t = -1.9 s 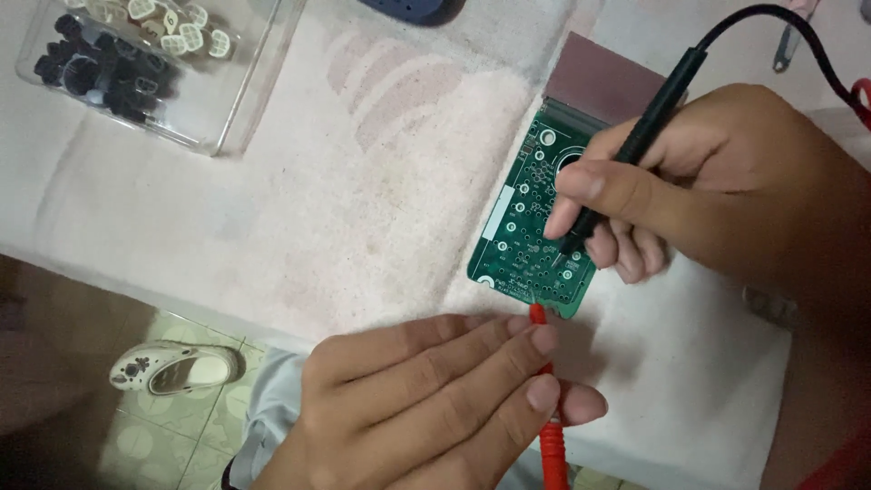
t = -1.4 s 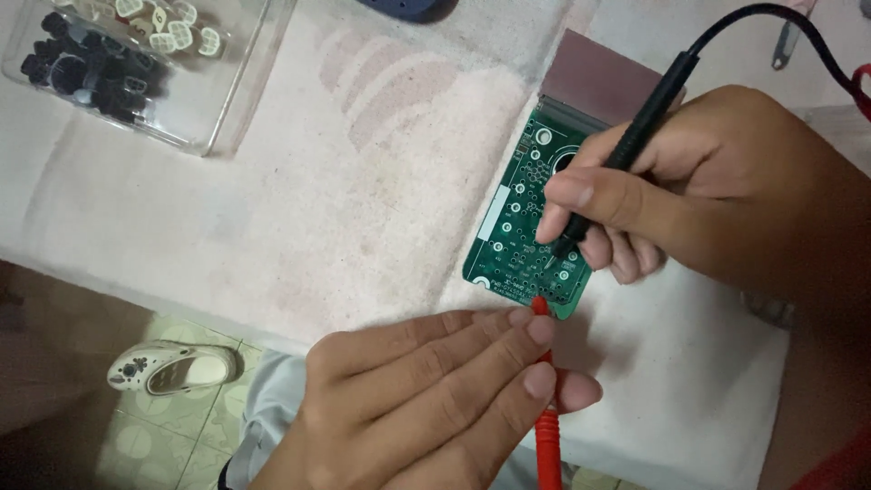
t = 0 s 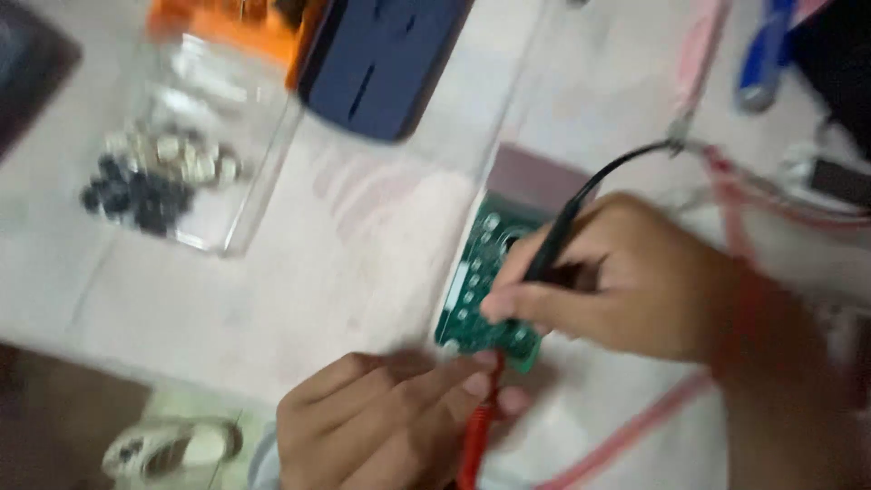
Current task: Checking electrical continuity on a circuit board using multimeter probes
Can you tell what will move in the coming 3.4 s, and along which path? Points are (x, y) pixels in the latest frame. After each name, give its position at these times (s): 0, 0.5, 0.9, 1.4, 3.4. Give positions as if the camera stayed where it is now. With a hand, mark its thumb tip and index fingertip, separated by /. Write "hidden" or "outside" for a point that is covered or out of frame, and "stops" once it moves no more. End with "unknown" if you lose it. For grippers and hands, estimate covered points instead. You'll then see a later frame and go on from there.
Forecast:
red multimeter probe: (483, 415) (533, 308) (460, 296) (668, 457) hidden
black multimeter probe: (547, 255) (580, 306) (783, 336) (793, 452) (458, 368)
left hand: (523, 375)/(493, 373) (492, 354)/(465, 353) (494, 300)/(451, 297) outside (522, 397)/(505, 381)
right hand: (485, 307)/(509, 324) (498, 297)/(500, 344) (724, 317)/(697, 301) (778, 439)/(726, 411) (777, 477)/outside

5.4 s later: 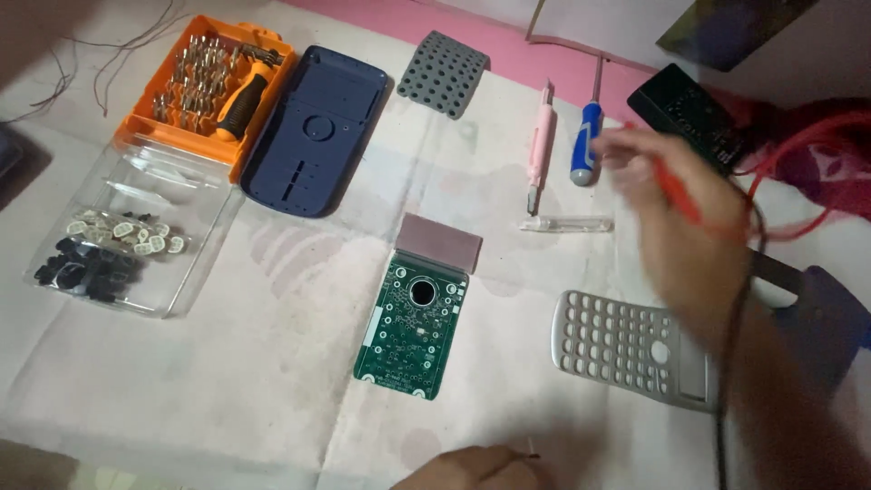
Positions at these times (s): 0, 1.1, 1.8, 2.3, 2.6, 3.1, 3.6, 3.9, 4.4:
red multimeter probe: (671, 185) (496, 313) (490, 329) (490, 336) (498, 346) (497, 349) (493, 338) (494, 334) (494, 331)
black multimeter probe: hidden hidden (432, 430) (432, 428) (439, 423) (421, 430) (419, 435) stops
left hand: outside/(558, 484) (446, 429)/(453, 411) (436, 420)/(443, 403) (433, 419)/(443, 402) (431, 405)/(435, 399) (427, 401)/(422, 399) (421, 418)/(421, 408) stops
right hand: (625, 164)/(604, 141) (457, 325)/(450, 340) (446, 341)/(441, 344) (443, 351)/(438, 351) (441, 364)/(435, 354) (432, 367)/(427, 353) (442, 344)/(440, 350) (443, 346)/(435, 349) (443, 343)/(446, 350)

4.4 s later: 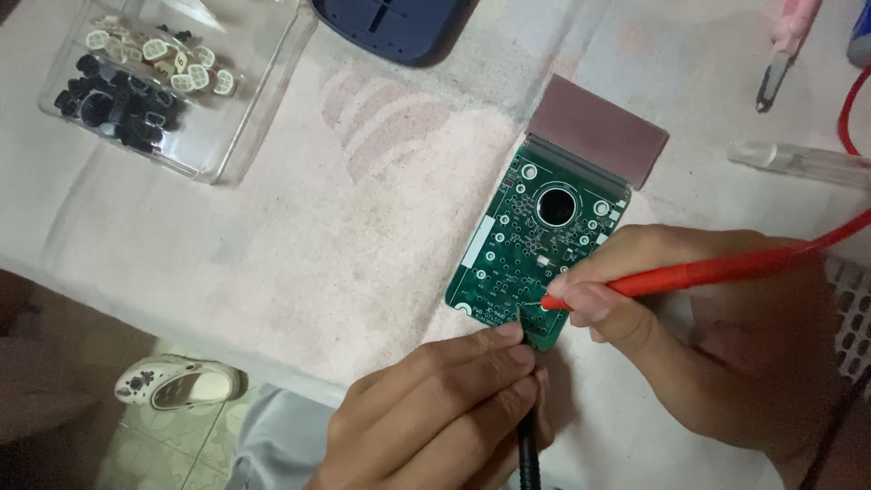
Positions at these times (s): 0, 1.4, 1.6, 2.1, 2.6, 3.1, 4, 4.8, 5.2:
red multimeter probe: (667, 279) (676, 240) (675, 241) (676, 259) (660, 260) (656, 267) (672, 253) (753, 210) (687, 236)
black multimeter probe: (527, 419) (525, 406) (526, 406) (525, 408) (531, 418) (540, 426) (550, 435) stops
left hand: (550, 398)/(535, 383) (532, 390)/(536, 371) (523, 397)/(539, 371) (526, 394)/(533, 369) (535, 400)/(544, 375) (536, 423)/(554, 379) (552, 420)/(556, 379) (562, 403)/(558, 386) (558, 404)/(556, 384)
right hand: (576, 280)/(570, 288) (586, 245)/(569, 249) (588, 244)/(570, 252) (582, 253)/(571, 263) (558, 277)/(569, 264) (538, 275)/(577, 278) (572, 270)/(570, 290) (637, 227)/(612, 244) (587, 255)/(585, 272)

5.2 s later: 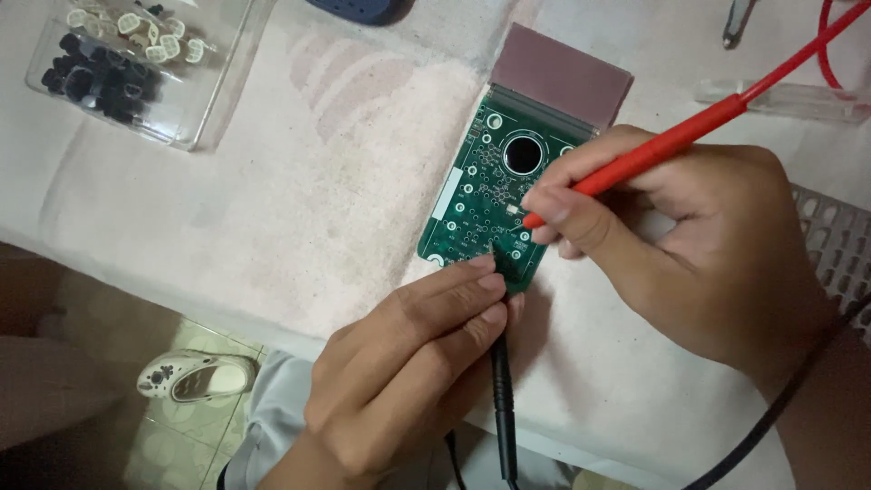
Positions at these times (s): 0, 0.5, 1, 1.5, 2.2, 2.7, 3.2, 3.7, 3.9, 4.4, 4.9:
red multimeter probe: (633, 162) (658, 140) (651, 145) (648, 151) (640, 175) (655, 169) (660, 170) (658, 162) (656, 159) (648, 161) (682, 133)
black multimeter probe: (499, 358) (505, 355) (513, 355) (513, 352) (508, 349) (480, 354) (467, 351) (469, 350) (469, 349) (477, 318) (527, 7)
left hand: (510, 330)/(508, 312) (495, 347)/(517, 309) (500, 341)/(522, 308) (505, 345)/(518, 307) (513, 301)/(508, 293) (501, 303)/(495, 301) (504, 282)/(489, 291) (509, 286)/(488, 293) (506, 280)/(493, 294) (478, 266)/(507, 261) (511, 98)/(551, 36)
right hand: (538, 190)/(542, 211) (564, 171)/(558, 189) (558, 172)/(556, 193) (554, 174)/(552, 195) (542, 190)/(547, 206) (547, 185)/(559, 205) (554, 183)/(561, 213) (553, 177)/(564, 213) (558, 176)/(568, 217) (560, 179)/(558, 203) (584, 167)/(580, 165)

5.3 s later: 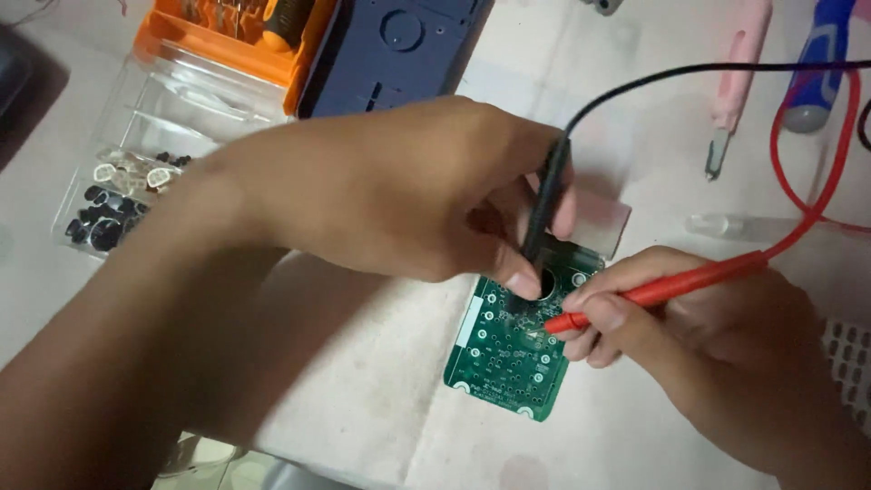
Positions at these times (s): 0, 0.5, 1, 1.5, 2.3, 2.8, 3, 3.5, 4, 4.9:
red multimeter probe: (655, 291) (647, 297) (647, 296) (651, 296) (640, 288) (650, 294) (654, 311) (654, 325) (676, 298) (662, 293)
black multimeter probe: (542, 218) (539, 219) (539, 221) (543, 220) (548, 224) (548, 222) (550, 223) (548, 227) (551, 223) (541, 199)
left hand: (529, 283)/(536, 245) (527, 275)/(539, 243) (534, 278)/(532, 246) (535, 280)/(530, 243) (512, 271)/(547, 249) (524, 285)/(543, 249) (534, 296)/(536, 243) (530, 295)/(543, 248) (532, 291)/(547, 254) (528, 266)/(539, 229)
right hand: (594, 293)/(573, 317) (586, 297)/(571, 311) (584, 295)/(573, 313) (591, 295)/(574, 309) (563, 298)/(561, 310) (577, 294)/(575, 314) (585, 306)/(572, 320) (577, 321)/(560, 323) (611, 287)/(583, 300) (588, 283)/(570, 288)

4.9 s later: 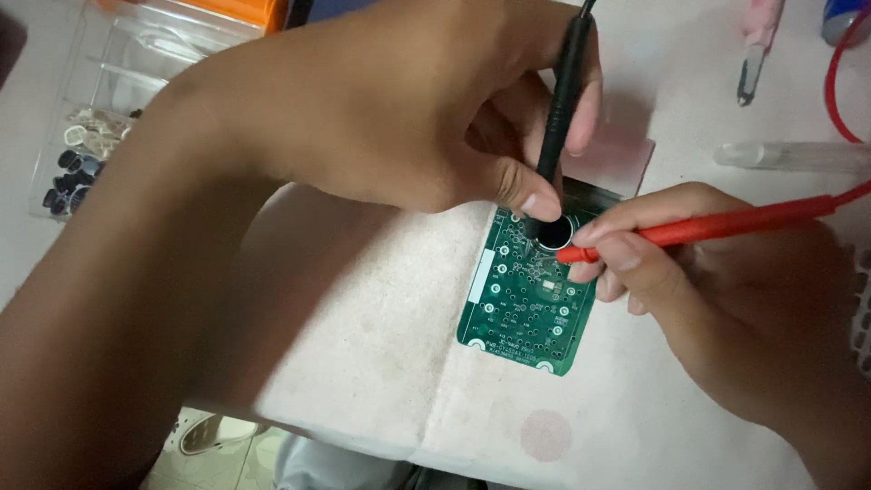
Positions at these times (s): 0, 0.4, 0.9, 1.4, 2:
red multimeter probe: (694, 229) (694, 233) (717, 224) (716, 225) (712, 249)
right hand: (611, 224)/(589, 234) (607, 230)/(585, 235) (642, 222)/(611, 254) (636, 218)/(613, 240) (631, 238)/(604, 270)

